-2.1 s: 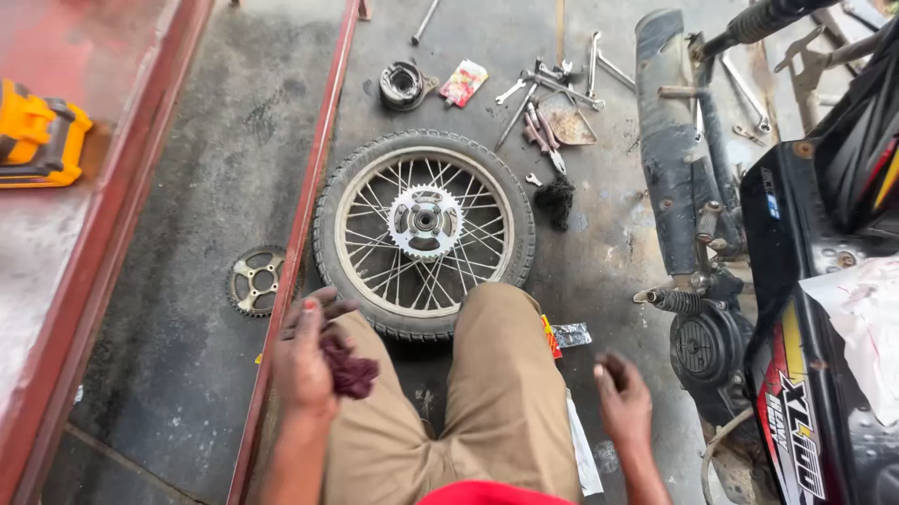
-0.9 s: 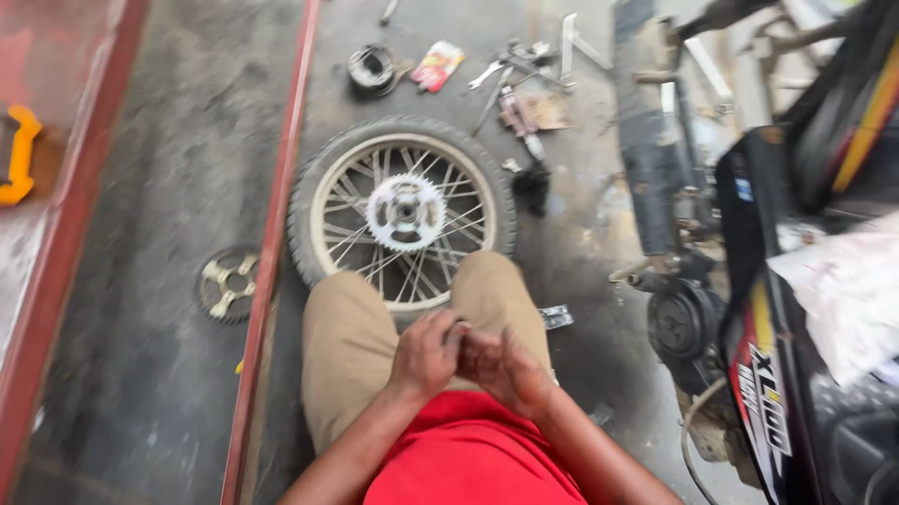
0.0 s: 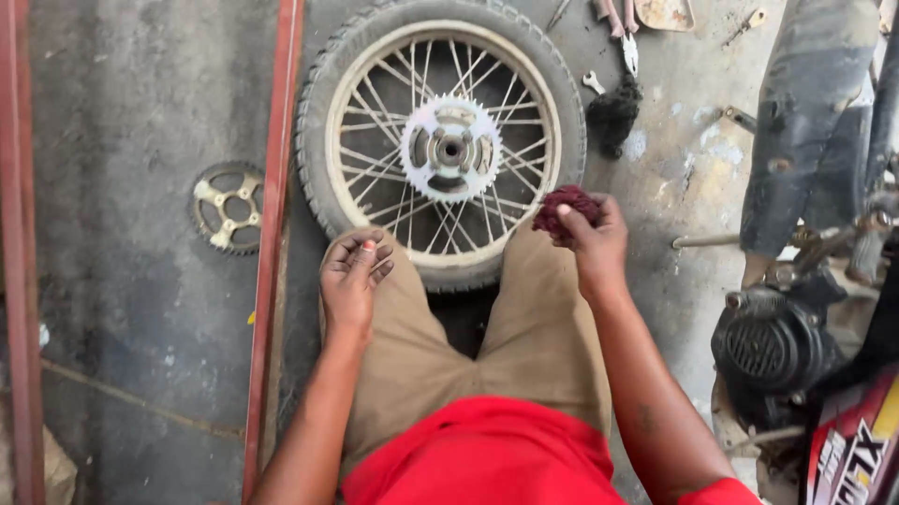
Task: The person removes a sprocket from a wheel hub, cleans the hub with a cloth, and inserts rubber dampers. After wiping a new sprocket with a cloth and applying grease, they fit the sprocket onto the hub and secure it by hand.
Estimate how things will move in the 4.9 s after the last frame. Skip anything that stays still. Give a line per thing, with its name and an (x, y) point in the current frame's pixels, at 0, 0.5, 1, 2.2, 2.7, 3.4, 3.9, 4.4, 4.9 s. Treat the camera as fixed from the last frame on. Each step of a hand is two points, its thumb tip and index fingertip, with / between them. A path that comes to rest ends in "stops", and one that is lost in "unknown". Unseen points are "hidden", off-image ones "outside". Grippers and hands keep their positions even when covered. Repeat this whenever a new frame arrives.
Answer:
maroon cloth rag: (565, 210) (529, 184) (502, 165) (589, 268) (425, 308) (195, 365) (406, 374) (473, 332) (436, 266)
shiny silver sprocket on carrier: (451, 149) (451, 149) (450, 157) (605, 153) stops
long screwdriver with yellow handle: hidden hidden hidden hidden hidden hidden (690, 366) (468, 376) (458, 298)
left hand: (369, 245)/(370, 236) (363, 187)/(350, 172) (406, 148)/(408, 152) (581, 307)/(591, 263) unknown
right hand: (563, 206)/(571, 199) (369, 182)/(359, 169) (494, 150)/(493, 150) (657, 293)/(617, 251) (550, 383)/(554, 368) (538, 374)/(537, 364) (667, 398)/(672, 390) (510, 395)/(494, 359) (471, 316)/(469, 319)

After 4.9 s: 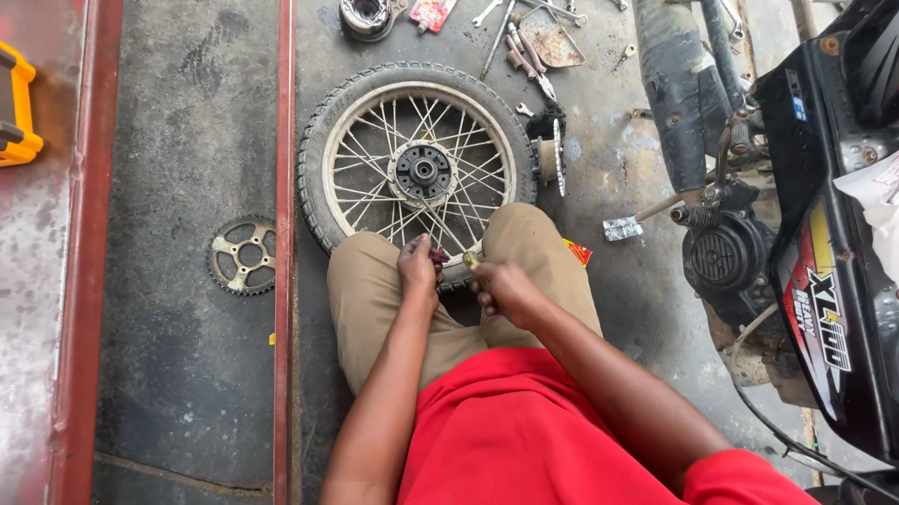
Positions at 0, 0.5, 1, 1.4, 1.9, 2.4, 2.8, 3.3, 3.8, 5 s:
long screwdriver with yellow handle: (461, 261) (469, 260) (473, 249) (446, 248) (428, 268) (460, 236) (439, 243) (435, 247) (480, 246) (513, 185)
left hand: (426, 235)/(431, 241) (337, 257)/(329, 253) (293, 331)/(278, 351) (292, 329)/(277, 345) (293, 334)/(278, 348) stops
right hand: (475, 273)/(474, 279) (478, 263)/(476, 270) (475, 255)/(474, 265) (449, 275)/(446, 282) (424, 304)/(432, 310) (466, 248)/(470, 245) (439, 258)/(446, 253) (434, 280)/(439, 268) (491, 270)/(492, 258) (551, 204)/(543, 192)

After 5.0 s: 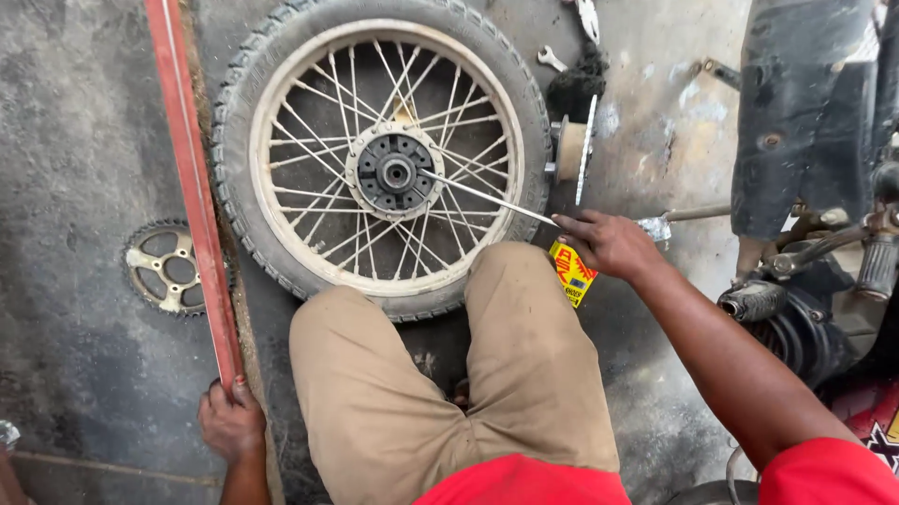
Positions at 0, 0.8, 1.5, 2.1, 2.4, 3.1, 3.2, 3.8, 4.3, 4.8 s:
long screwdriver with yellow handle: (517, 208) (526, 179) (512, 216) (546, 199) (619, 194) (620, 233) (703, 182) (434, 340) (426, 300) (417, 314)
right hand: (563, 245)/(556, 222) (564, 187)/(578, 189) (542, 234)/(543, 229) (566, 284)/(567, 237) (619, 258)/(612, 229) (652, 252)/(634, 250) (704, 205)/(683, 210) (454, 374)/(448, 338) (433, 325)/(435, 328) (422, 358)/(430, 331)

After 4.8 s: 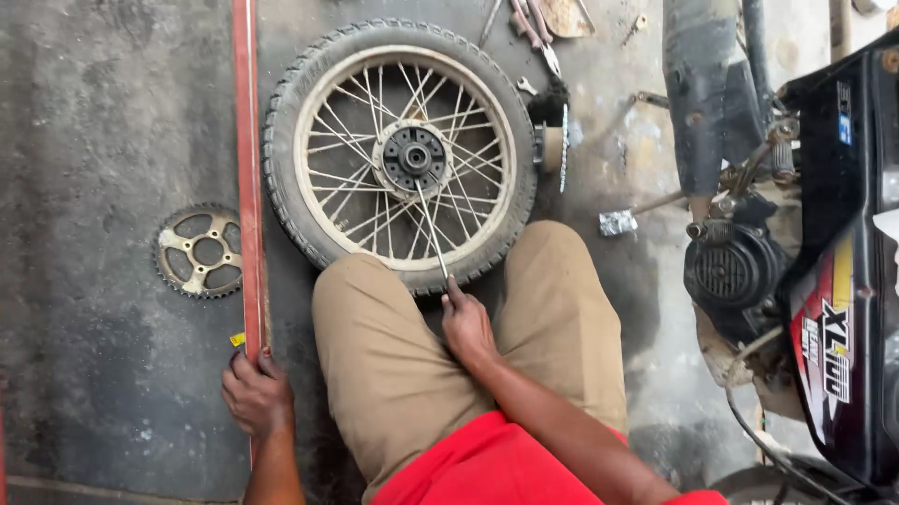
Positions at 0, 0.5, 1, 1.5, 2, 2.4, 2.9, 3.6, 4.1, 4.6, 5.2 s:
long screwdriver with yellow handle: (440, 257) (434, 245) (439, 242) (443, 252) (431, 239) (450, 236) (433, 251) (507, 200) (485, 178) (575, 215) (550, 180)
right hand: (446, 295)/(450, 275) (439, 292)/(446, 264) (447, 301)/(462, 261) (440, 269)/(450, 243) (437, 273)/(445, 280) (450, 241)/(448, 249) (434, 272)/(446, 273) (474, 194)/(472, 214) (473, 206)/(476, 217) (581, 240)/(587, 240) (400, 172)/(400, 143)

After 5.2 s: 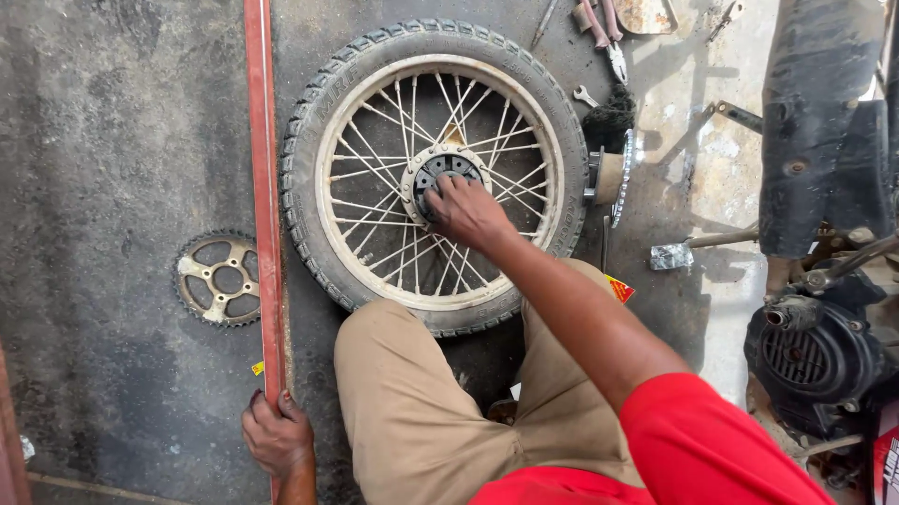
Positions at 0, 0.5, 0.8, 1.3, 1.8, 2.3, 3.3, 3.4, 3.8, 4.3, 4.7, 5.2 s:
maroon cloth rag: hidden hidden hidden hidden hidden hidden hidden hidden hidden hidden (414, 422) (492, 292)
black segmented rubber damper ring: (448, 187) (493, 120) (601, 101) (560, 141) (542, 233) (506, 459) (526, 465) (524, 465) (493, 423) (482, 406) (568, 223) hidden
small black rubber piece: hidden hidden hidden hidden hidden hidden (652, 485) (639, 455) (644, 376) hidden hidden hidden
left hand: (281, 387)/(259, 394) (280, 388)/(259, 393) (282, 387)/(261, 395) (281, 385)/(263, 397) (283, 377)/(277, 376) (517, 491)/(490, 448) (467, 472)/(497, 441) (467, 472)/(494, 436) (451, 457)/(457, 416) (420, 430)/(447, 413) (416, 404)/(414, 384) (455, 369)/(404, 320)
right hand: (434, 226)/(437, 192) (527, 118)/(526, 115) (674, 111)/(649, 106) (644, 159)/(610, 147) (633, 257)/(587, 224) (581, 487)/(557, 381) (659, 500)/(656, 476) (658, 457)/(647, 434) (666, 389)/(643, 379) (560, 406)/(548, 327) (625, 271)/(605, 246) (484, 292)/(488, 278)

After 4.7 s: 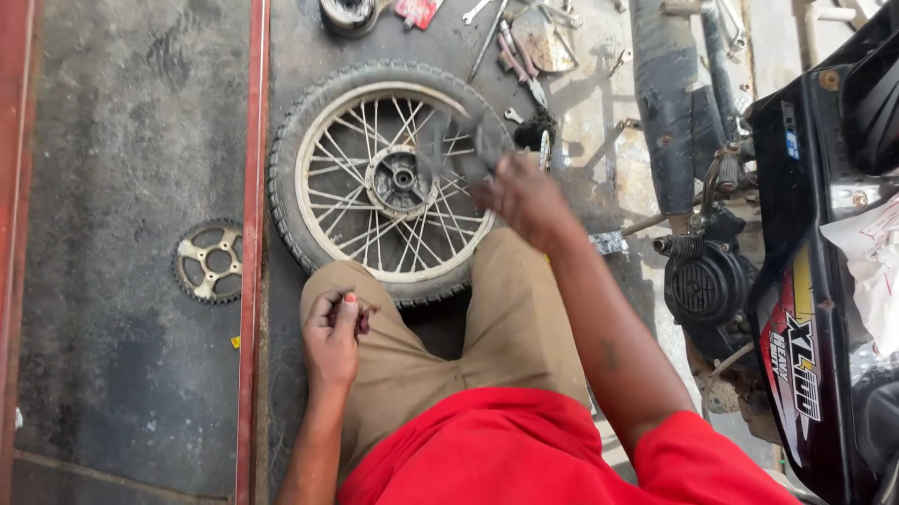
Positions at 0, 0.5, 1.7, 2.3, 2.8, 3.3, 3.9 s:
maroon cloth rag: (351, 317) (423, 232) (413, 81) (448, 166) (371, 161) (392, 141) (410, 175)
left hand: (351, 298)/(353, 288) (387, 279)/(350, 250) (325, 260)/(283, 213) (321, 268)/(286, 224) (318, 258)/(281, 214) stops
right hand: (496, 171)/(488, 166) (415, 229)/(421, 223) (416, 109)/(407, 100) (411, 168)/(409, 158) (377, 179)/(372, 175) (408, 157)/(389, 147) (422, 187)/(420, 177)

